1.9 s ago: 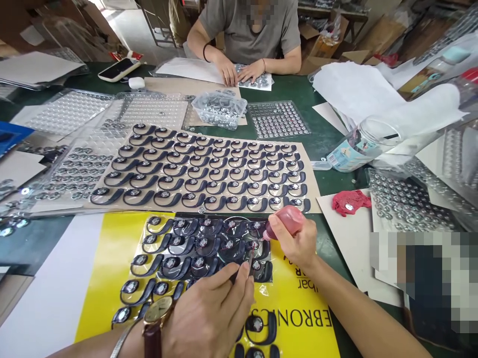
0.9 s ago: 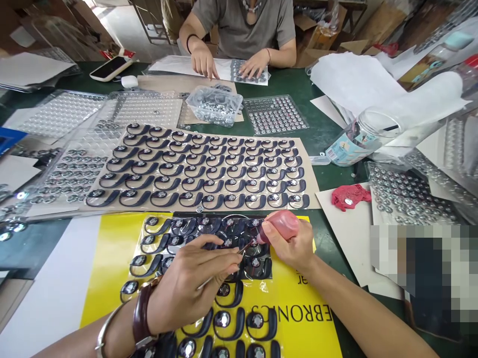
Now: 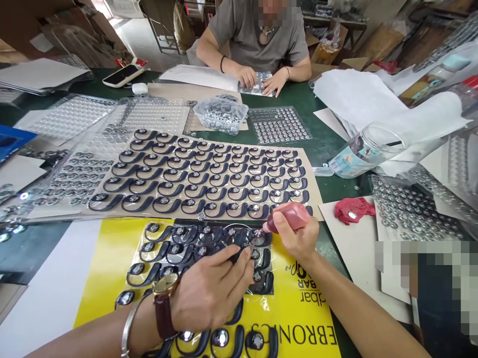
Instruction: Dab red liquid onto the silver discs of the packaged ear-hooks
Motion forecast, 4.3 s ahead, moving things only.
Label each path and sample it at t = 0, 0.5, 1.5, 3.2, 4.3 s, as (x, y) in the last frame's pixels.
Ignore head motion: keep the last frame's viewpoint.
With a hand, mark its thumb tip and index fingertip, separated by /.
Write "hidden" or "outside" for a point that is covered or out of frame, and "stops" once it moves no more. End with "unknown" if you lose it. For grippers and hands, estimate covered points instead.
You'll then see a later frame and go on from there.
red squeeze bottle: (289, 218) (286, 218) (293, 214) (290, 218) (360, 295)
yellow sheet of packaged ear-hooks: (205, 293) (205, 293) (205, 293) (205, 293) (189, 307)
left hand: (242, 284)/(255, 268) (248, 297)/(260, 272) (246, 289)/(257, 267) (237, 262)/(255, 257) outside
right hand: (274, 216)/(275, 215) (271, 217)/(271, 217) (276, 212)/(277, 214) (275, 215)/(274, 224) (335, 340)/(328, 328)

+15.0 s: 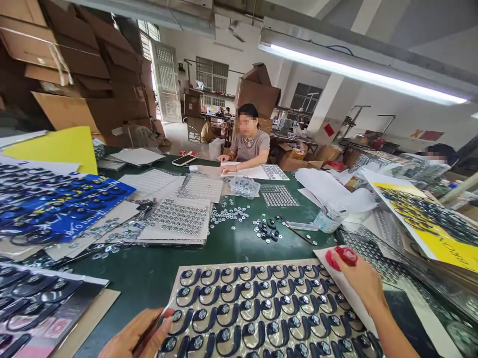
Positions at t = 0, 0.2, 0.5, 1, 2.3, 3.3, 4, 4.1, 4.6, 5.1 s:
red squeeze bottle: (345, 257) (314, 251) (259, 240) (212, 241) (207, 251) (210, 248) (210, 248) (209, 248) (207, 253) (206, 261)
metal tweezers: hidden hidden (152, 302) hidden (181, 284) (180, 284) (157, 294) (157, 296) (157, 293) (175, 304)

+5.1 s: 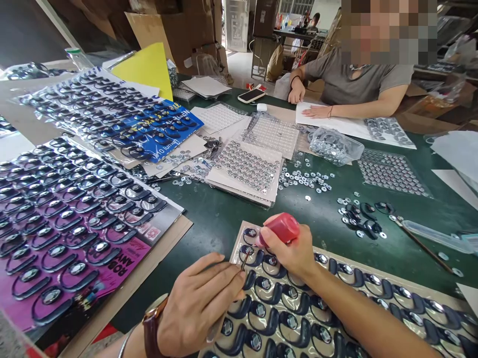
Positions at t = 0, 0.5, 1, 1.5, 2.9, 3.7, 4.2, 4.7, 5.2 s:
red squeeze bottle: (280, 230) (273, 232) (275, 231) (278, 229) (276, 234) (268, 252) (270, 250) (273, 250) (273, 251)
metal tweezers: (242, 266) (243, 266) (243, 265) (243, 264) (218, 257) (231, 292) (231, 292) (231, 291) (221, 293)
left hand: (232, 294)/(247, 282) (235, 299)/(249, 283) (236, 297)/(250, 283) (235, 294)/(249, 282) (227, 256)/(236, 257) (216, 331)/(234, 311) (216, 332)/(235, 311) (214, 335)/(234, 313) (212, 314)/(232, 306)
right hand: (263, 231)/(265, 231) (257, 236)/(259, 234) (260, 232)/(261, 235) (263, 228)/(264, 233) (260, 235)/(260, 238) (250, 258)/(252, 252) (253, 251)/(255, 252) (256, 250)/(258, 256) (256, 253)/(257, 258)

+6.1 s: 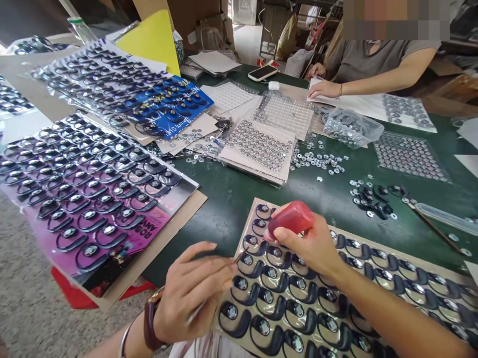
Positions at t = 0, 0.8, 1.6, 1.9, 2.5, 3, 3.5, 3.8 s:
red squeeze bottle: (290, 220) (281, 242) (283, 242) (283, 243) (280, 261) (283, 275) (275, 276) (278, 271)
metal tweezers: (229, 266) (240, 277) (239, 276) (235, 277) (217, 268) (227, 311) (232, 310) (233, 309)
left hand: (223, 280)/(238, 274) (222, 313)/(241, 297) (218, 307)/(240, 296) (220, 298)/(241, 289) (220, 267)/(229, 272) (217, 349)/(229, 331) (219, 357)/(233, 339) (218, 354)/(233, 337)
right hand: (273, 230)/(273, 225) (263, 246)/(265, 243) (266, 242)/(266, 246) (267, 243)/(266, 247) (258, 266)/(263, 254) (263, 276)/(265, 269) (254, 280)/(256, 276) (260, 271)/(262, 268)

